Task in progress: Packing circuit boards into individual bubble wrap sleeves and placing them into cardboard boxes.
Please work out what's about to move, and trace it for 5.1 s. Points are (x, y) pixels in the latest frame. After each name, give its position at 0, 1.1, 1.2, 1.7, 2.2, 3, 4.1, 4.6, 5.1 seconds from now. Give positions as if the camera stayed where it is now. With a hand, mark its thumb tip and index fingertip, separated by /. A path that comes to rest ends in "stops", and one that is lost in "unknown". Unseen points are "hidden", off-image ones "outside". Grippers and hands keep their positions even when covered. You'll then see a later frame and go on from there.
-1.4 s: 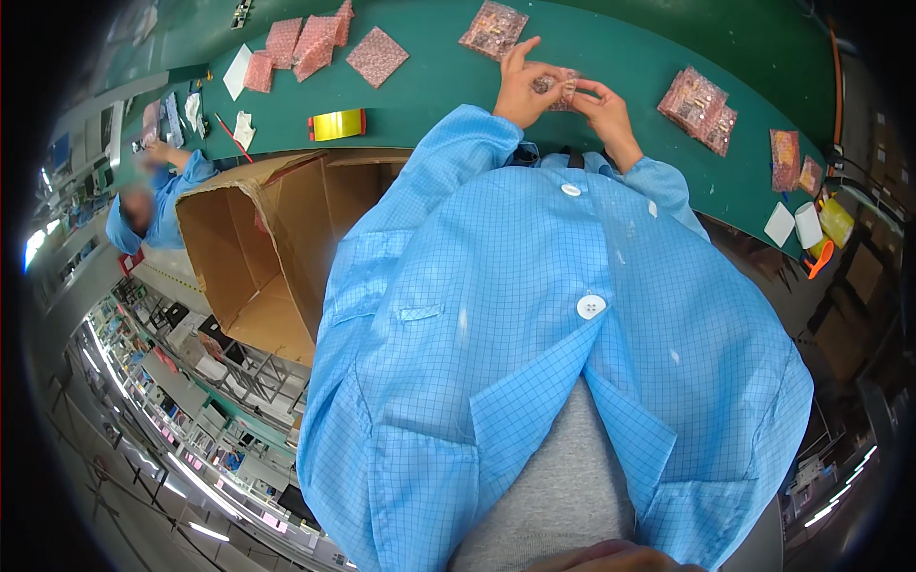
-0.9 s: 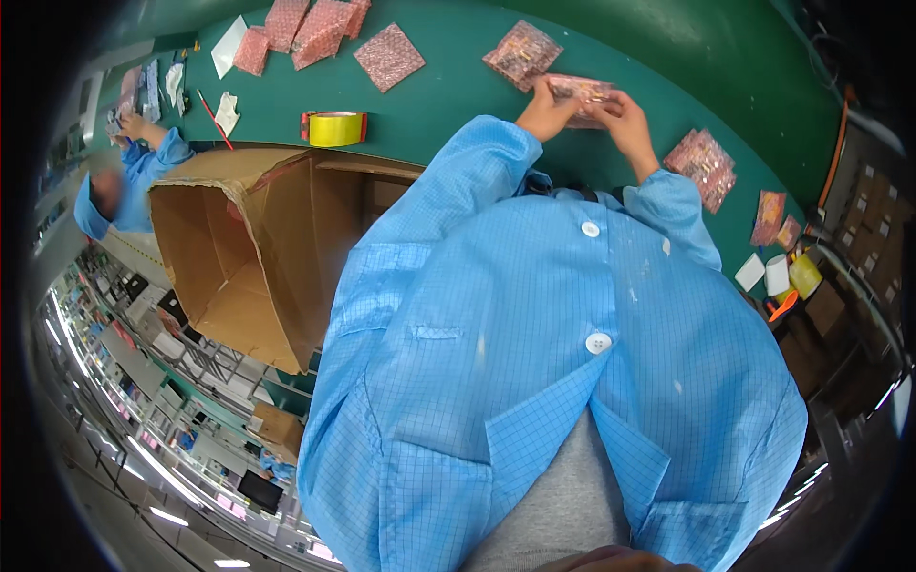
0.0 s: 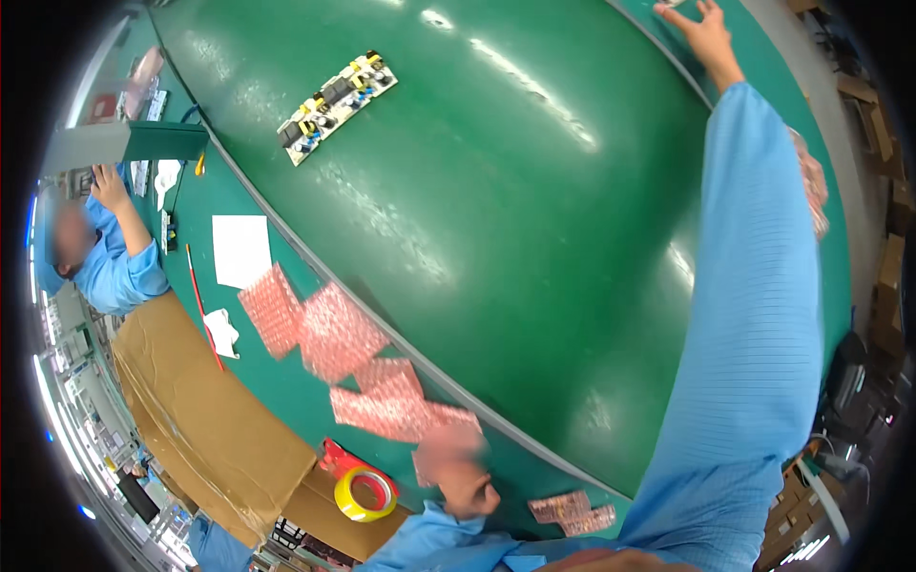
small circuit board: (668, 4) (575, 519) (573, 518) (576, 504) (566, 506) (563, 502) (551, 509) stops
pink bubble wrap sleeve: (447, 450) (468, 492) (474, 499) (510, 518) (508, 501) (515, 500) (518, 508) (528, 515) (540, 522)
left hand: (489, 485)/(485, 476) (499, 502)/(499, 493) (504, 510)/(507, 503) (510, 528)/(526, 523) (510, 513)/(504, 503) (512, 513)/(511, 504) (529, 522)/(530, 520) (533, 530)/(537, 531) (539, 535)/(543, 536)
right hand: (666, 15)/(710, 4) (557, 541)/(597, 535) (558, 540)/(598, 535) (558, 530)/(598, 522) (551, 534)/(578, 520) (561, 533)/(575, 518) (549, 540)/(564, 527) stops

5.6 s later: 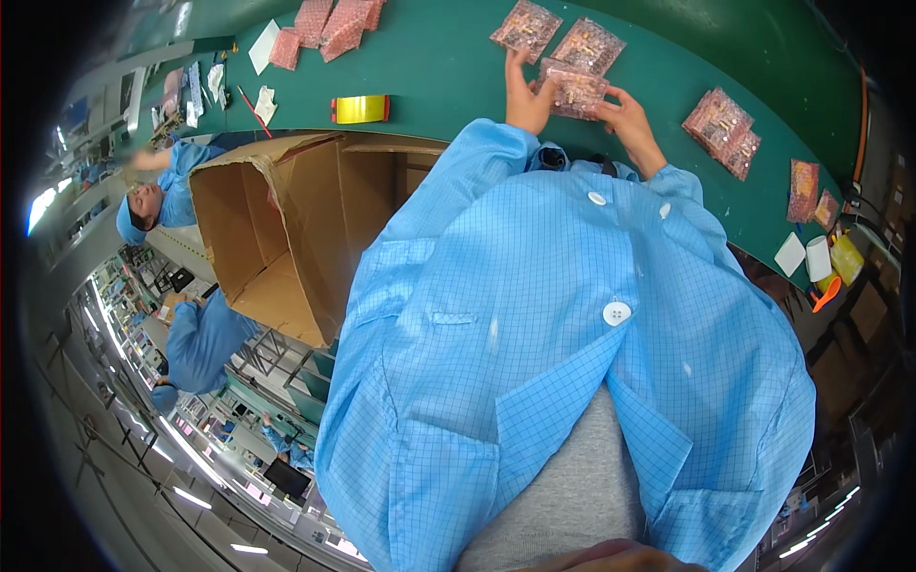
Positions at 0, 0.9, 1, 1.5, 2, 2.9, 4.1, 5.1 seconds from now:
circuit board in pink bubble sleeve: (525, 30) (485, 16) (485, 26) stops
circuit board in pink bubble sleeve: (588, 47) (562, 36) (563, 37) stops
small circuit board: (574, 92) (522, 24) (524, 29) stops
pink bubble wrap sleeve: (572, 90) (522, 24) (524, 29) stops
small circuit board: hidden hidden outside outside outside (518, 15) (616, 92) (621, 103)
small circuit board: hidden hidden hidden outside outside (492, 33) (523, 98) (523, 98)
left hand: (562, 82)/(546, 61) (506, 40)/(461, 21) (506, 45)/(459, 33) (481, 42)/(457, 34) outside (491, 62)/(492, 25) (373, 28)/(326, 21) (364, 102)/(369, 107)
right hand: (591, 107)/(599, 89) (556, 46)/(585, 40) (557, 50)/(583, 42) (586, 63)/(602, 58) (615, 19)/(636, 10) (542, 31)/outside (626, 118)/(631, 78) (558, 132)/(552, 115)

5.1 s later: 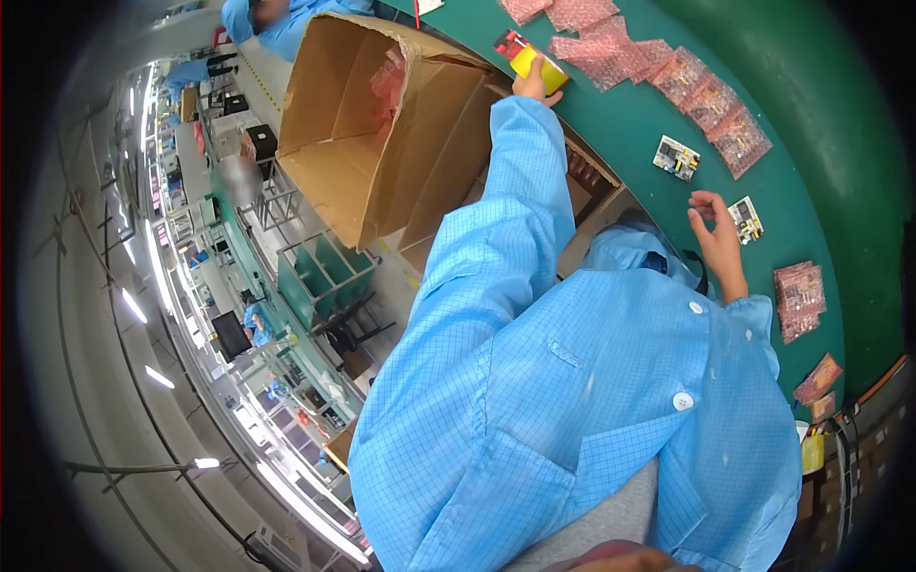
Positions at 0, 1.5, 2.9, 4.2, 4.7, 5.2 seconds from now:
red dispenser with yellow tape: (534, 64) (828, 362) hidden (828, 356) stops
bunch of pink bubble wrap sleeves: hidden hidden hidden outside (537, 3) (538, 1)
left hand: (537, 58)/(534, 63) (380, 136)/(365, 126) (513, 78)/(495, 71) outside (547, 30)/outside outside
right hand: (691, 212)/(695, 194) (838, 352)/(843, 336) (751, 103)/(745, 101) (776, 267)/(771, 265) (744, 304)/(738, 304) (706, 283)/(701, 287)

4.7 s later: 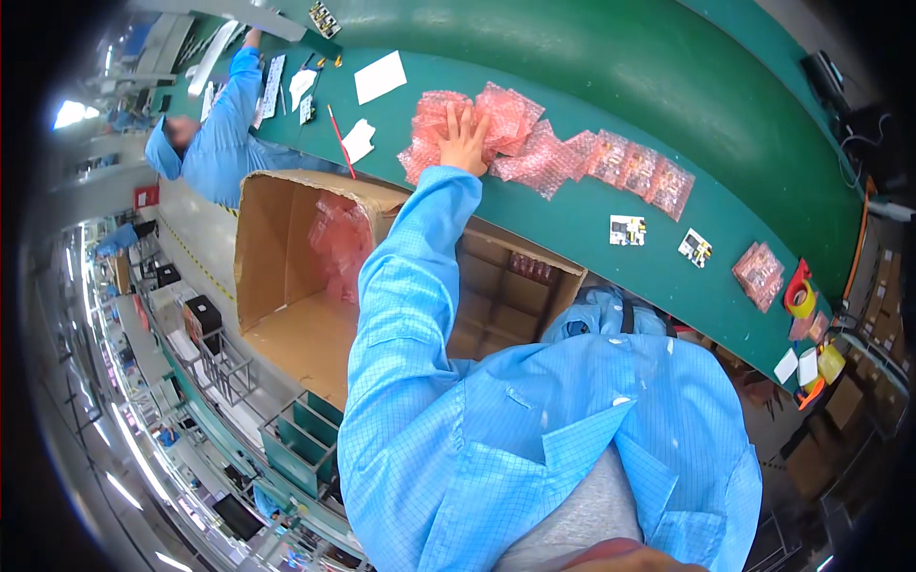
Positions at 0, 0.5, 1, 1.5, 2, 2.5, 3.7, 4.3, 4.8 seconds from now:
small circuit board: (696, 247) (696, 247) (696, 247) (699, 250) (707, 241) (707, 241) (702, 255) (724, 283) (712, 273)
bunch of pink bubble wrap sleeves: (465, 132) (467, 129) (496, 123) (492, 136) stops
pink bubble wrap sleeve: hidden hidden (559, 167) (559, 167) (559, 167) (559, 167) (618, 209) (679, 252) (680, 253)
left hand: (477, 155)/(485, 115) (473, 120)/(462, 91) (500, 109)/(493, 89) (596, 194)/(592, 169) (465, 83)/(469, 72) (460, 80)/(444, 83) (621, 221)/(615, 218) (673, 258)/(675, 252) (676, 260)/(677, 254)
right hand: (719, 308)/(714, 310) (681, 310)/(678, 315) (690, 343)/(687, 349) (703, 258)/(708, 251) (725, 324)/(725, 320) (701, 279)/(712, 267) (687, 268)/(692, 259) (705, 295)/(710, 283) (700, 281)/(704, 266)

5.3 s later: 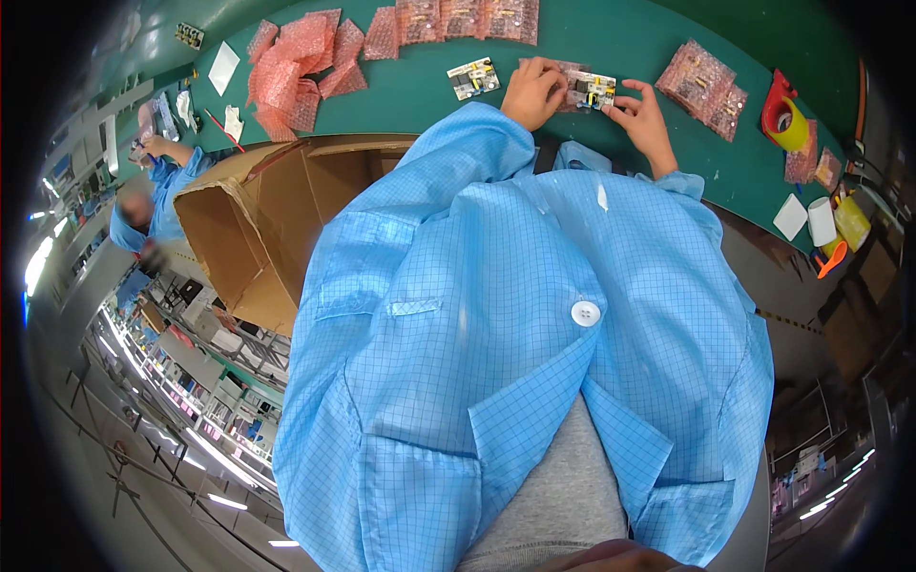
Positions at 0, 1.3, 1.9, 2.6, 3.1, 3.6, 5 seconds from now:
small circuit board: (590, 92) (576, 68) (558, 82) (543, 95) (533, 91) (470, 33) (415, 10)
small circuit board: (472, 77) (472, 77) (472, 77) (472, 77) (472, 77) (472, 77) (559, 87)
pink bubble wrap sleeve: (552, 84) (562, 61) (553, 84) (538, 97) (530, 93) (468, 36) (415, 10)
pink bubble wrap sleeve: (381, 34) (381, 34) (381, 34) (381, 34) (381, 34) (381, 34) (471, 92)
left hand: (563, 90)/(562, 85) (552, 54)/(517, 25) (554, 75)/(572, 73) (563, 92)/(575, 80) (540, 71)/(555, 76) (462, 50)/(452, 40) (462, 94)/(450, 82)
right hand: (604, 107)/(622, 84) (596, 85)/(610, 66) (590, 96)/(586, 58) (580, 103)/(573, 58) (560, 106)/(550, 67) (499, 34)/(495, 11) (570, 102)/(574, 77)

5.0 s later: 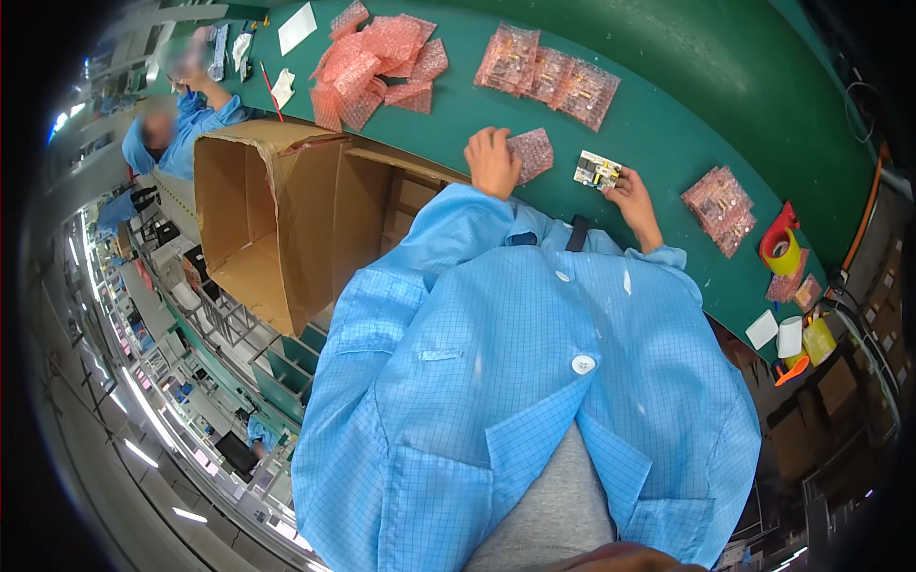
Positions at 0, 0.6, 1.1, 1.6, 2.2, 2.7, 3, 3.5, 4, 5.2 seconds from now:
small circuit board: (598, 172) (601, 174) (609, 170) (604, 172) (610, 167) (603, 173) (601, 169) (618, 157) (605, 162) (614, 152)
pink bubble wrap sleeve: (527, 154) (572, 148) (557, 160) (561, 153) (567, 156) (583, 159) (588, 154) (589, 145) (593, 152) (593, 137)
left hand: (513, 151)/(507, 136) (559, 159)/(557, 154) (558, 169)/(557, 157) (574, 168)/(574, 160) (579, 164)/(577, 158) (583, 168)/(583, 162) (585, 168)/(586, 163) (583, 160)/(584, 152) (590, 160)/(591, 153) (593, 156)/(592, 151)
right hand: (604, 188)/(613, 166) (608, 192)/(618, 172) (617, 190)/(630, 171) (613, 191)/(625, 171) (616, 188)/(631, 167) (617, 189)/(625, 168) (611, 188)/(622, 166) (620, 178)/(633, 163) (613, 179)/(625, 165) (613, 172)/(627, 156)

